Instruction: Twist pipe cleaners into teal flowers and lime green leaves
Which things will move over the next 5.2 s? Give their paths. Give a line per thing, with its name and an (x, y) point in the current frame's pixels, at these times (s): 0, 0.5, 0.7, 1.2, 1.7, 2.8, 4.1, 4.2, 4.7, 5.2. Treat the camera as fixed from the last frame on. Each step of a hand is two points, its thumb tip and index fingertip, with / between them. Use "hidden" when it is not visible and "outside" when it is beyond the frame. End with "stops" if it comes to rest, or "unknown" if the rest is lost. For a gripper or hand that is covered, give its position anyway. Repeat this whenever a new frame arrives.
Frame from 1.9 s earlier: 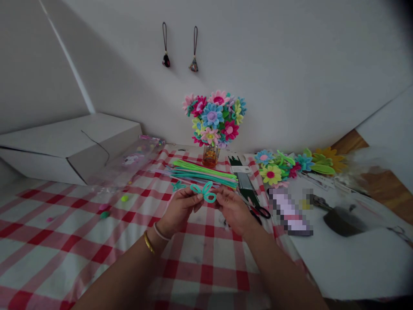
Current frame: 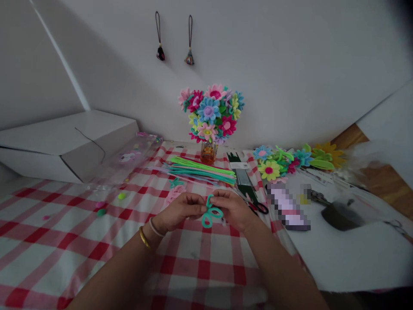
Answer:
teal pipe cleaner flower: (210, 213) (212, 214) (212, 215) (214, 210) (214, 207) (212, 194) (209, 198) (209, 199) (204, 194) (209, 200)
left hand: (207, 210)/(204, 213) (208, 210)/(207, 213) (208, 210)/(208, 212) (208, 207)/(208, 207) (206, 205)/(208, 207) (205, 197)/(205, 200) (210, 207)/(211, 205) (211, 208)/(212, 207) (207, 202)/(206, 202) (211, 207)/(212, 207)
right hand: (211, 201)/(212, 201) (214, 199)/(216, 205) (214, 197)/(213, 207) (214, 196)/(214, 202) (216, 193)/(216, 197) (215, 194)/(211, 192) (214, 196)/(213, 198) (213, 195)/(214, 199) (213, 195)/(212, 196) (215, 191)/(214, 198)

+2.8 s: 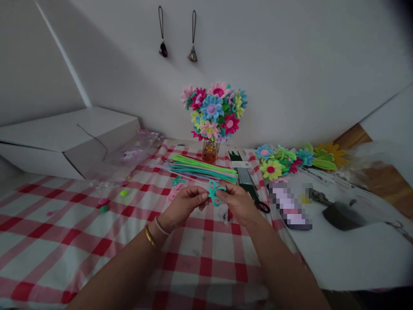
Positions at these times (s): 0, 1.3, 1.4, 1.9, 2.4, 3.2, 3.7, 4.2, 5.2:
teal pipe cleaner flower: (215, 192) (211, 197) (211, 197) (206, 192) (210, 198) (212, 193) (213, 194) (188, 186) (182, 183)
left hand: (207, 195)/(207, 199) (213, 205)/(214, 203) (213, 206)/(214, 205) (210, 200)/(208, 200) (213, 205)/(214, 205) (208, 197)/(210, 199) (207, 195)/(208, 196) (182, 183)/(184, 182) (180, 176)/(182, 175)
right hand: (217, 193)/(214, 190) (216, 194)/(215, 197) (216, 193)/(217, 197) (216, 193)/(215, 194) (218, 189)/(216, 196) (212, 195)/(212, 197) (212, 196)/(210, 195) (233, 180)/(232, 177) (231, 165)/(228, 163)

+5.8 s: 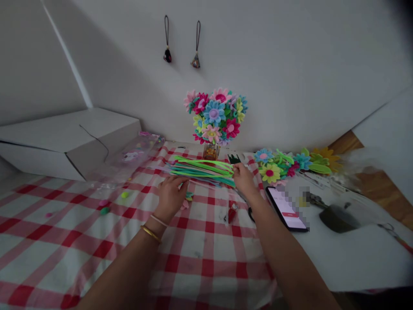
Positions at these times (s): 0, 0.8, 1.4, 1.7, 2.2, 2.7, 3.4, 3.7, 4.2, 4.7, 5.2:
lime green pipe cleaner: (206, 163) (196, 185) (210, 196) (212, 198) (211, 197) (210, 196) (207, 197) (217, 195) (210, 195) stops
lime green pipe cleaner: (209, 164) (193, 181) (215, 185) (217, 193) (214, 194) (214, 191) (210, 194) (216, 191) (214, 187) (212, 189) (206, 191)
left hand: (187, 181)/(189, 180) (203, 189)/(203, 191) (211, 201)/(210, 207) (212, 207)/(212, 214) (211, 201)/(209, 203) (210, 199)/(209, 199) (209, 194)/(206, 196) (211, 198)/(211, 196) (210, 200)/(210, 201) (208, 194)/(210, 190) (208, 195)/(210, 196)
right hand: (236, 169)/(232, 167) (214, 198)/(210, 198) (234, 179)/(230, 177) (217, 199)/(212, 199) (216, 197)/(209, 197) (220, 192)/(214, 192) (210, 200)/(211, 206) (218, 196)/(219, 199) (222, 190)/(219, 191) (219, 195)/(217, 198) (210, 200)/(209, 207)

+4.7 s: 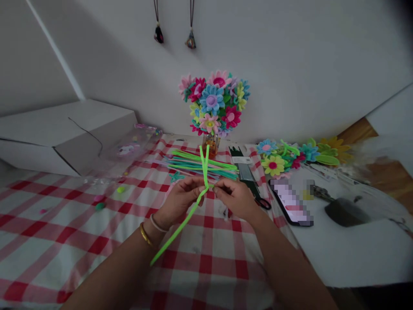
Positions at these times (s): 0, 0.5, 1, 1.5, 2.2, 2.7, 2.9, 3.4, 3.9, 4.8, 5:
lime green pipe cleaner: (205, 190) (204, 193) (200, 199) (191, 181) (214, 198) (214, 187) (212, 192) (209, 199) (209, 198) (207, 192) (207, 194)
lime green pipe cleaner: (208, 184) (201, 187) (205, 185) (233, 170) (202, 186) stops
left hand: (205, 189)/(207, 185) (205, 190)/(207, 191) (201, 187)/(208, 184) (184, 172)/(183, 169) (208, 197)/(211, 196) (207, 190)/(211, 191) (210, 196)/(214, 196) (212, 202)/(211, 201) (212, 201)/(207, 200) (207, 191)/(205, 193) (207, 193)/(206, 195)
right hand: (217, 190)/(215, 193) (207, 196)/(206, 203) (215, 188)/(209, 189) (234, 172)/(232, 171) (215, 193)/(215, 196) (219, 186)/(217, 188) (216, 190)/(214, 192) (213, 188)/(212, 190) (215, 188)/(215, 187) (214, 194)/(212, 179) (215, 195)/(208, 186)

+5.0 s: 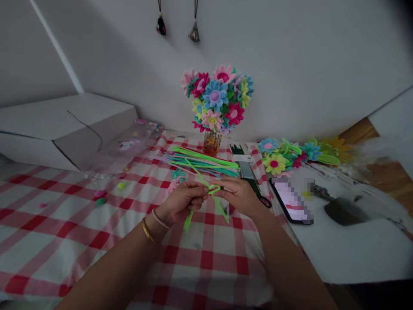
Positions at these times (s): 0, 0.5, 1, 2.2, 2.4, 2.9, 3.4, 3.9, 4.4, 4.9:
lime green pipe cleaner: (210, 191) (210, 196) (210, 198) (211, 200) (211, 199) (213, 201) (216, 201) (215, 198) stops
left hand: (209, 190)/(208, 192) (213, 198)/(213, 195) (212, 201)/(213, 198) (210, 201)/(212, 199) (210, 201)/(212, 198) (211, 203)/(212, 203) (215, 203)/(212, 210) (213, 200)/(211, 207) (215, 201)/(217, 201) (214, 198)/(216, 201)
right hand: (218, 192)/(210, 183) (219, 193)/(211, 187) (219, 193)/(213, 190) (219, 194)/(217, 193) (219, 195)/(218, 194) (220, 198)/(221, 200) (220, 201)/(220, 203) (219, 190)/(221, 197) (220, 185)/(221, 191) (219, 188)/(221, 195)

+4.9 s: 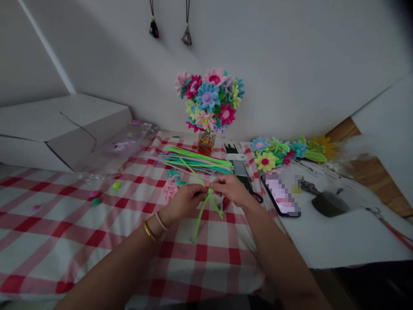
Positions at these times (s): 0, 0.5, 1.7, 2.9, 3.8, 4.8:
lime green pipe cleaner: (209, 194) (210, 193) (193, 200) (193, 181) (202, 179) (198, 196)
left hand: (208, 195)/(209, 197) (209, 198)/(209, 195) (203, 193)/(204, 193) (195, 179)/(196, 178) (200, 184)/(201, 189) (202, 194)/(203, 194)
right hand: (212, 184)/(214, 191) (216, 178)/(217, 183) (206, 191)/(201, 188) (201, 197)/(196, 201) (213, 178)/(213, 179) (207, 190)/(201, 190)

